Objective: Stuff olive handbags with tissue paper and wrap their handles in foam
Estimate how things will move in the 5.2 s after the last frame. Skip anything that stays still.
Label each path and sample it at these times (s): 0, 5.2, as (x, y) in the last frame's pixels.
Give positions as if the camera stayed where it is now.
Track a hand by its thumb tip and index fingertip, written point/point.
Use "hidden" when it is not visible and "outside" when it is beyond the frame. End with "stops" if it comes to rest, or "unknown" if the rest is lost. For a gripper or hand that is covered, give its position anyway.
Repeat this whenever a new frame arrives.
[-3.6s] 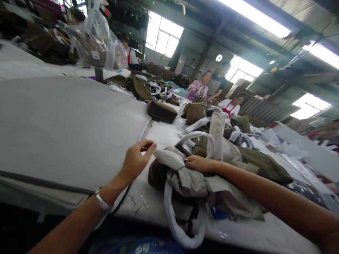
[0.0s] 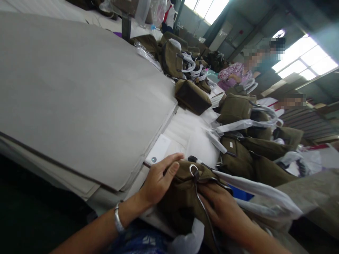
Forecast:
left hand: (181, 166)/(186, 157) (205, 194)/(209, 190)

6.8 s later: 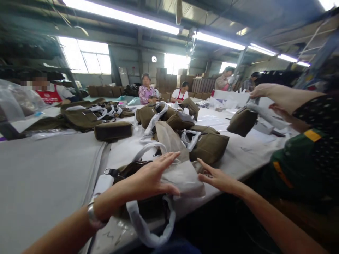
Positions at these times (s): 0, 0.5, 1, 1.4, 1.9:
sheet of grey tissue paper: (181, 171) (170, 163) (160, 168) (161, 179) (161, 183)
left hand: (178, 193)/(179, 153) (177, 184)/(174, 154) unknown
right hand: (197, 175)/(197, 160) (177, 171)/(168, 163) (173, 151)/(170, 141) (173, 166)/(158, 167) (170, 165)/(151, 170)

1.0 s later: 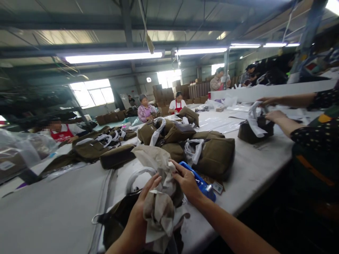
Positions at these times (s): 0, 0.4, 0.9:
sheet of grey tissue paper: (160, 194) (160, 209) (160, 215)
right hand: (170, 172)/(167, 160) (169, 193)/(155, 194) (165, 192)/(150, 198)

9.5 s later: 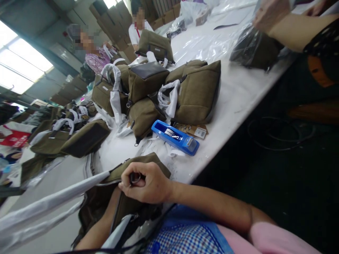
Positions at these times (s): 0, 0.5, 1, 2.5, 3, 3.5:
olive handbag with foam-wrapped handles: (126, 201) (135, 198) (131, 203) stops
right hand: (121, 194)/(122, 190) (125, 192)/(123, 193) (142, 169)/(149, 166) unknown

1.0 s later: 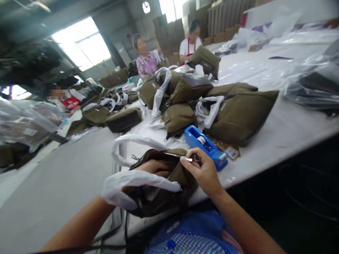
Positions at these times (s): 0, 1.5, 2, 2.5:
left hand: (172, 173)/(178, 171) (125, 174)/(108, 166) (98, 195)/(96, 187) (99, 198)/(93, 193)

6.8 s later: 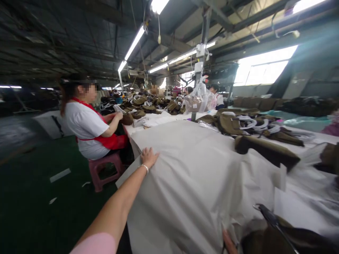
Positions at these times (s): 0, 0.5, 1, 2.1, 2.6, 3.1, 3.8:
olive handbag with foam-wrapped handles: (291, 240) (291, 240) (291, 240) hidden hidden hidden outside
sheet of grey tissue paper: (193, 183) (183, 181) (208, 220) hidden outside outside outside
left hand: (158, 153)/(152, 149) (158, 151)/(151, 150) (212, 208)/(207, 192) outside unknown

